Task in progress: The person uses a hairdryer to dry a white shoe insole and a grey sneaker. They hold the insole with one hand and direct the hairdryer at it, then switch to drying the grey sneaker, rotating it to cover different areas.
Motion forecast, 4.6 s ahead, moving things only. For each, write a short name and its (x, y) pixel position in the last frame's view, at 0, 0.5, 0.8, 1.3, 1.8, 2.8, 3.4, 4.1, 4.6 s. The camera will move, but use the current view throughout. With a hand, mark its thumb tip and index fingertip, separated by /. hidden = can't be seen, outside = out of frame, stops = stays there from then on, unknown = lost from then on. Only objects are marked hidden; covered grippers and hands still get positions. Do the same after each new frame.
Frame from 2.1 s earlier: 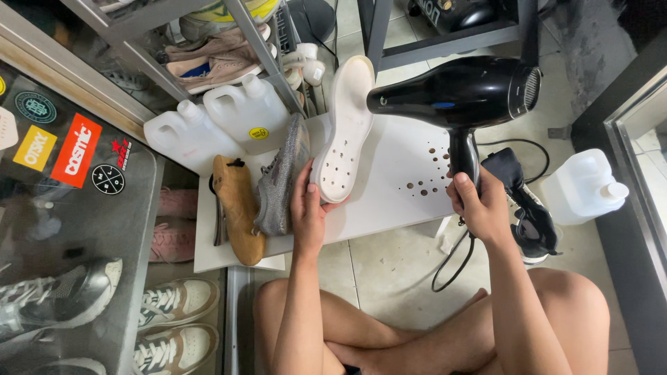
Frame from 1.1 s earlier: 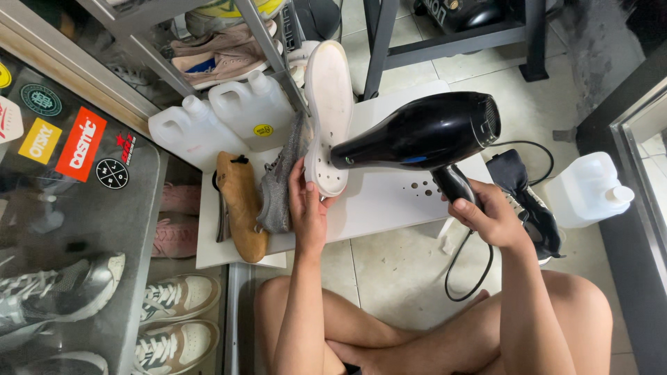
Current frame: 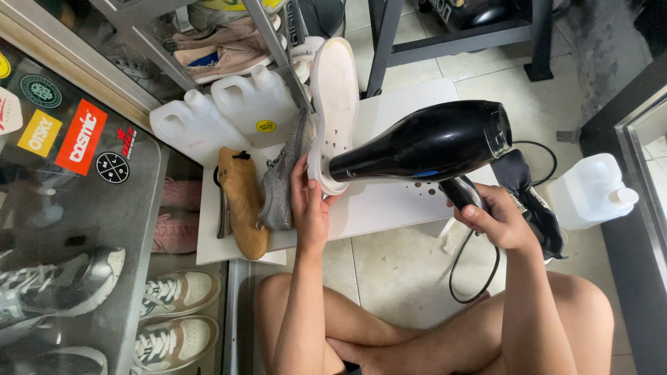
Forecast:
black hairdryer: (432, 141) (442, 127) (460, 109) (476, 100) (490, 95) (499, 88) (484, 91) (460, 103) (437, 121)
white shoe insole: (332, 116) (343, 119) (350, 124) (366, 132) (371, 135) (368, 133) (359, 124) (347, 121) (332, 115)
left hand: (310, 179)/(303, 154) (312, 179)/(308, 155) (317, 180)/(314, 156) (322, 181)/(324, 157) (324, 183)/(328, 159) (323, 183)/(326, 159) (318, 183)/(318, 158) (317, 183)/(313, 157) (310, 182)/(303, 156)
right hand: (462, 208)/(465, 221) (462, 198)/(462, 214) (469, 186)/(459, 196) (474, 180)/(460, 182) (476, 175)/(461, 177) (476, 168)/(465, 174) (473, 169)/(464, 176) (466, 179)/(457, 190) (458, 192)/(461, 208)

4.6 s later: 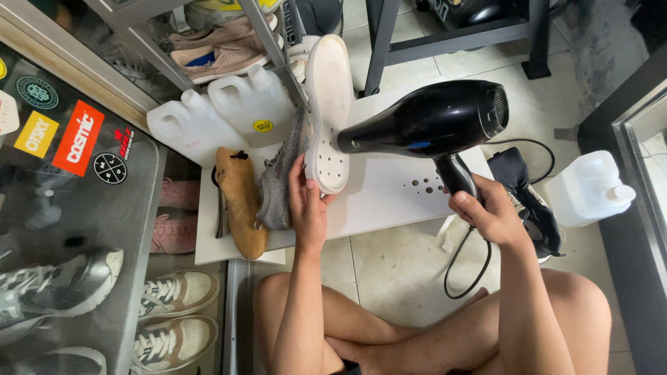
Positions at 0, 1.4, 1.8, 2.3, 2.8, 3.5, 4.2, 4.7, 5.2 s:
black hairdryer: (434, 120) (423, 145) (427, 140) (441, 120) (473, 96) (498, 86) (458, 105) (506, 136) (501, 165)
white shoe insole: (328, 115) (329, 113) (338, 116) (347, 116) (359, 130) (372, 136) (365, 151) (372, 131) (372, 131)
grey knit sneaker: (279, 172) (279, 172) (279, 172) (279, 172) (279, 172) (279, 172) (279, 172) (275, 158) (297, 130)
left hand: (307, 182)/(300, 156) (311, 181)/(302, 157) (313, 180)/(308, 156) (314, 181)/(311, 156) (318, 182)/(320, 156) (321, 182)/(327, 158) (331, 181)/(338, 172) (258, 184)/(244, 173) (293, 169)/(287, 164)
right hand: (455, 190)/(458, 206) (455, 209)/(457, 220) (457, 207)/(457, 218) (459, 192)/(456, 209) (470, 177)/(454, 179) (475, 167)/(462, 172) (457, 177)/(448, 190) (478, 229)/(459, 224) (473, 247)/(462, 247)

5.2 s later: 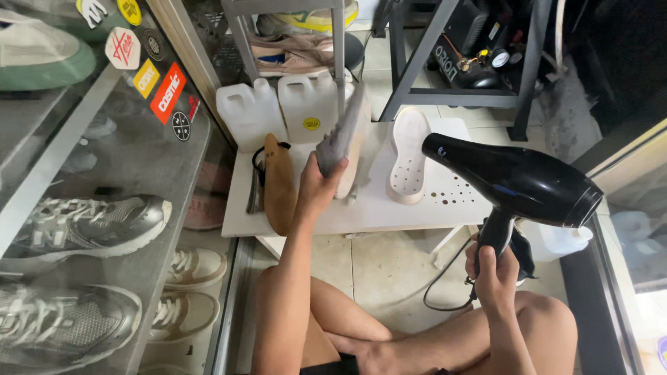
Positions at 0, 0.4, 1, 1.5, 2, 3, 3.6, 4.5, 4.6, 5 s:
black hairdryer: (516, 182) (459, 210) (446, 206) (457, 216) (448, 220) (468, 209) (460, 216) (472, 229) (473, 233) (459, 245)
grey knit sneaker: (342, 133) (356, 139) (348, 139) (343, 138) (338, 139) (343, 131) (323, 141) (331, 140) (332, 139) (331, 147)
left hand: (345, 160)/(332, 158) (339, 175)/(340, 172) (344, 181)/(340, 172) (338, 180)/(337, 166) (330, 178)/(330, 171) (353, 176)/(346, 158) (344, 178)/(337, 161) (318, 176)/(323, 164) (310, 170)/(325, 158) (318, 169)/(334, 164)
right hand: (488, 242)/(474, 245) (441, 261)/(440, 266) (426, 254)/(426, 262) (431, 263)/(432, 266) (428, 269)/(433, 281) (442, 259)/(442, 264) (439, 267)/(439, 273) (449, 278)/(442, 282) (450, 282)/(442, 284) (443, 293)/(437, 292)

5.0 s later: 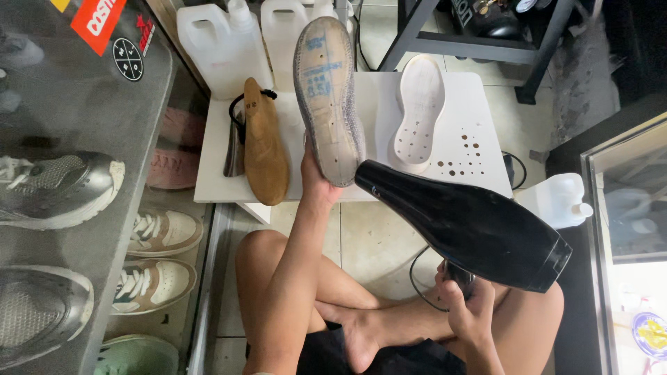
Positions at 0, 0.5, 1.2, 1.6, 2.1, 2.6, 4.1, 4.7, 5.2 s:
black hairdryer: (471, 227) (494, 227) (515, 202) (503, 199) (497, 196) (500, 215) (565, 238) (546, 232) (554, 234)
grey knit sneaker: (327, 101) (357, 94) (366, 111) (367, 110) (363, 108) (354, 106) (336, 81) (368, 87) (380, 103)
left hand: (311, 129)/(331, 123) (311, 114)/(341, 109) (315, 135)/(341, 138) (325, 139)/(342, 140) (333, 145)/(341, 152) (337, 146)/(338, 151) (345, 138)/(339, 105) (361, 160)/(367, 125) (361, 153)/(366, 119)
right hand: (450, 281)/(441, 275) (464, 280)/(452, 282) (477, 262)/(467, 261) (468, 262)/(464, 261) (462, 259)/(463, 259) (469, 278)/(467, 274) (512, 303)/(492, 313) (497, 289)/(480, 291) (498, 293)/(481, 288)

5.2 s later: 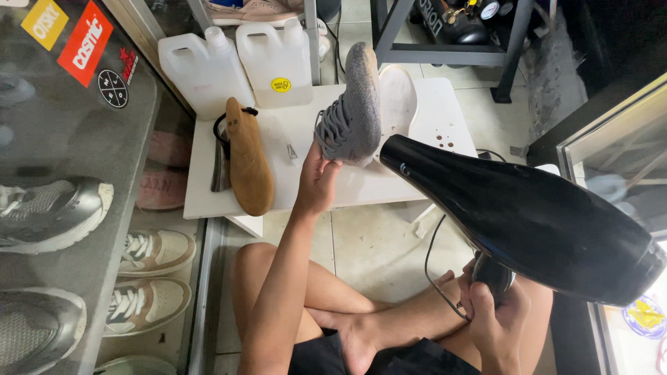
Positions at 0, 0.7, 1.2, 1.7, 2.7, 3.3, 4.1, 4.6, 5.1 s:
black hairdryer: (523, 219) (557, 224) (567, 205) (562, 186) (495, 176) (465, 177) (441, 180) (448, 193) (451, 205)
grey knit sneaker: (352, 109) (349, 118) (350, 127) (347, 125) (319, 111) (314, 107) (290, 104) (277, 107) (283, 114)
left hand: (339, 157)/(340, 125) (323, 159)/(321, 158) (318, 168)/(314, 170) (320, 163)/(313, 168) (317, 155)/(312, 130) (313, 159)/(311, 132) (304, 153)/(294, 130) (287, 146)/(280, 125) (283, 148)/(297, 135)
right hand: (477, 280)/(462, 277) (502, 296)/(493, 303) (538, 292)/(519, 282) (527, 281)/(513, 269) (456, 254)/(442, 245) (441, 249)/(432, 243) (426, 245)/(425, 248) (434, 257)/(431, 256) (438, 269)/(429, 265)

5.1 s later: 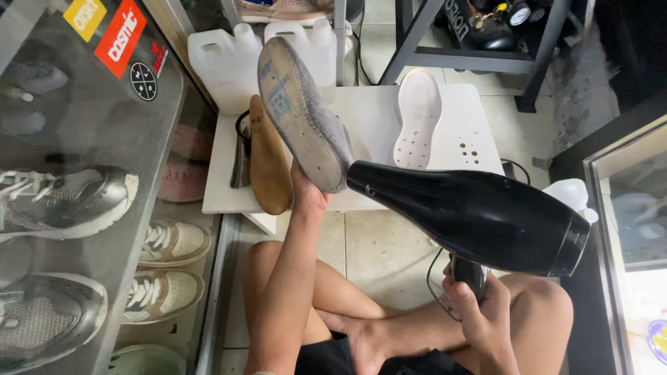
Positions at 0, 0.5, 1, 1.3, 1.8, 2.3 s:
black hairdryer: (474, 217) (482, 225) (530, 206) (580, 208) (638, 209) (583, 190)
grey knit sneaker: (304, 115) (316, 122) (355, 135) (368, 137) (358, 150) (332, 98)
left hand: (303, 149)/(317, 136) (315, 148)/(328, 141) (333, 147)/(349, 142) (320, 155)/(328, 135) (321, 163)/(307, 153) (295, 134)/(305, 133)
right hand: (458, 281)/(447, 276) (461, 287)/(449, 283) (492, 275)/(471, 262) (536, 304)/(519, 284) (621, 318)/(564, 334) (562, 271)/(518, 255)

